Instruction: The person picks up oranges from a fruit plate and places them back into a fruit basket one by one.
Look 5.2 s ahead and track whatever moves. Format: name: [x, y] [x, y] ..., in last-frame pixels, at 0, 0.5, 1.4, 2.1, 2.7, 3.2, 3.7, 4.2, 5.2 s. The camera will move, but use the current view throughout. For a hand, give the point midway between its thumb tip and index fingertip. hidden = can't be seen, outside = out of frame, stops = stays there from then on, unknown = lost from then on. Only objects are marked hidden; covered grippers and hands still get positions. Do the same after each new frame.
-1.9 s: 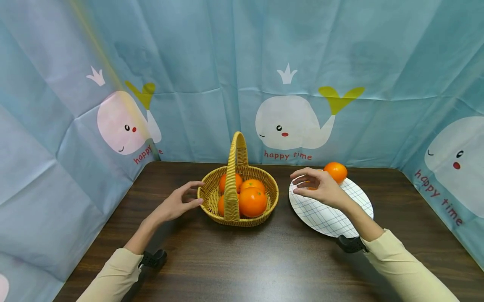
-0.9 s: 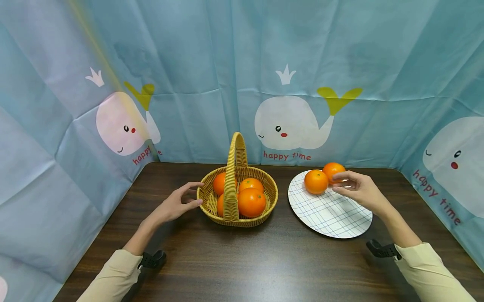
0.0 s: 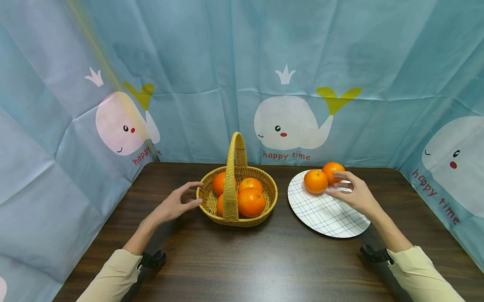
orange: [334, 173] [334, 173] [334, 173] [336, 171] [347, 166] [342, 161] [315, 159] [291, 160] [266, 166]
right hand: [327, 184] [334, 176] [336, 169] [334, 170] [347, 164] [341, 160] [316, 157] [290, 158] [263, 165]

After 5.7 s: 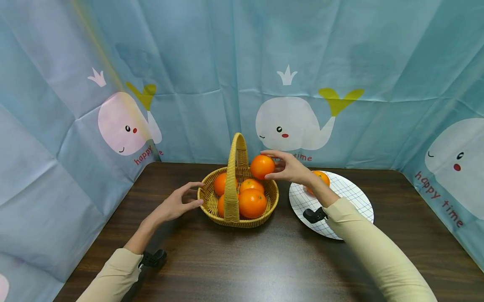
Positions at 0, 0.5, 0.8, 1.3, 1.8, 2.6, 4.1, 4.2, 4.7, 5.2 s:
orange: [262, 167] [258, 167] [256, 167] [253, 166] [252, 167] [242, 170] stops
right hand: [259, 166] [254, 165] [253, 165] [250, 165] [248, 165] [288, 161] [333, 178] [331, 179] [319, 179] [314, 182]

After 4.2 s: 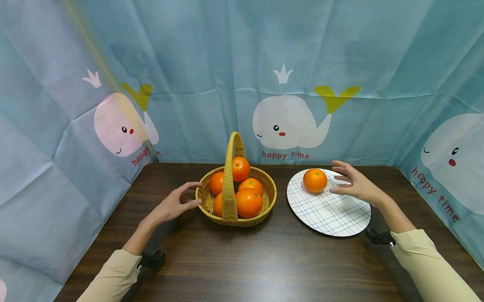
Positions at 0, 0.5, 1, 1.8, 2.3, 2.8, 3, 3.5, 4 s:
orange: [315, 180] [315, 180] [314, 181] [301, 169] [283, 169] [273, 171] [271, 173] [268, 183] [268, 183]
right hand: [329, 176] [316, 177] [311, 179] [298, 169] [280, 168] [270, 171] [268, 172] [268, 172] [295, 171]

